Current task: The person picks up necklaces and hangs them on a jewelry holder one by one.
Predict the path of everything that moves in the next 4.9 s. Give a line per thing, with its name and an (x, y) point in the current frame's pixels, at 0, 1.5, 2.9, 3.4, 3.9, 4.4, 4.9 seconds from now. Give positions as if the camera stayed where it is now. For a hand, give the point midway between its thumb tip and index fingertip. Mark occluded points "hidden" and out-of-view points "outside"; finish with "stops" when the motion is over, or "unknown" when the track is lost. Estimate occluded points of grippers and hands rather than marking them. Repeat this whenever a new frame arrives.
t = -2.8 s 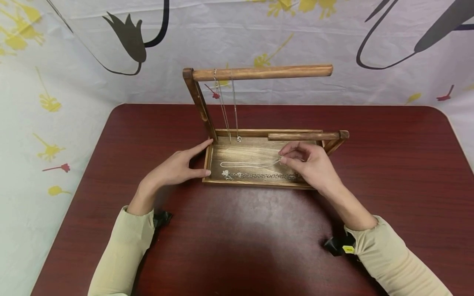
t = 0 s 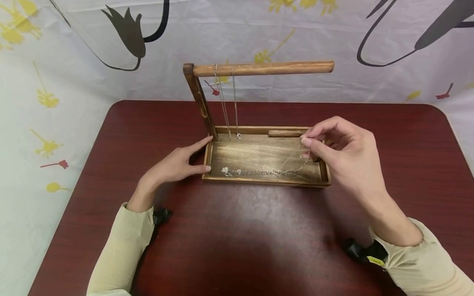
thin silver snake-chain necklace: (294, 162) (331, 154) hidden hidden hidden (377, 114) (364, 115)
right hand: (311, 141) (354, 122) unknown

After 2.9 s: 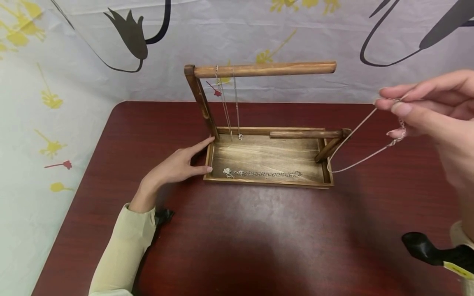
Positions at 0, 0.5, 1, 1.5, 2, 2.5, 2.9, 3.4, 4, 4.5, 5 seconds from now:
thin silver snake-chain necklace: hidden hidden hidden (380, 115) (367, 115) (358, 103) (344, 98) (338, 94) (323, 93) (315, 92) (302, 94)

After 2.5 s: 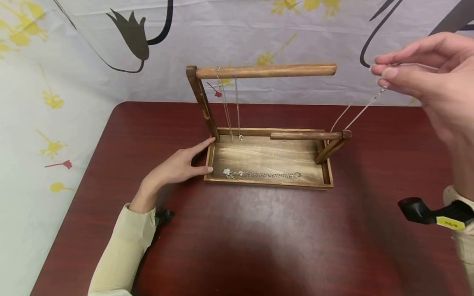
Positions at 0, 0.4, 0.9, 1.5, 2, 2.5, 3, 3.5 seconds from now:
thin silver snake-chain necklace: (358, 105) (345, 99) (338, 96) (323, 95) (315, 94) (303, 96) (284, 96) (270, 100)
right hand: (394, 65) (379, 62) (364, 58) (340, 56) (332, 53) (315, 55) (290, 63) (270, 66)

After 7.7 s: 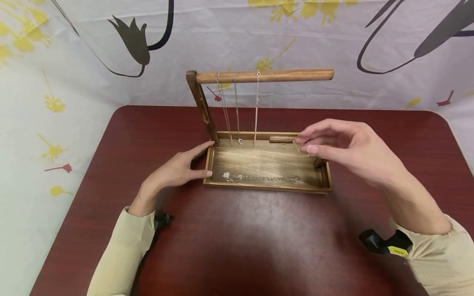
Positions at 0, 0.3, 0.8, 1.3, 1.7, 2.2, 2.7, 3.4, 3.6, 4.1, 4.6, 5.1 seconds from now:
right hand: (309, 142) (309, 146) (305, 158) (301, 163) (295, 169) (293, 170) (290, 171) (285, 175) (285, 176) (283, 176) (284, 175) (285, 168)

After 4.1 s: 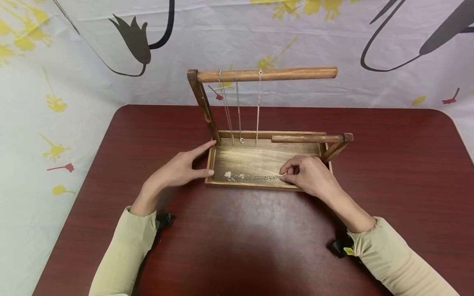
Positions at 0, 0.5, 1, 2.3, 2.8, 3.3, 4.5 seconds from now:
silver link necklace with charms: (261, 177) (262, 177) (263, 175) (269, 175) (271, 175) (277, 171) (305, 161)
right hand: (286, 176) (287, 175) (287, 168) (285, 171) (282, 167) (286, 162) (319, 151)

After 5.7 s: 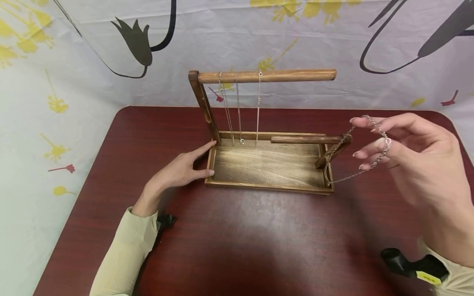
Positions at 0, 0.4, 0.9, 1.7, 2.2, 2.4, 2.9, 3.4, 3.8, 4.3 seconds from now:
silver link necklace with charms: (356, 152) (374, 145) (384, 137) (376, 123) (354, 102) (347, 100) (334, 95) (322, 96) (303, 98) (291, 99)
right hand: (379, 138) (402, 127) (412, 116) (403, 92) (378, 69) (372, 66) (355, 59) (330, 61) (312, 60) (298, 62)

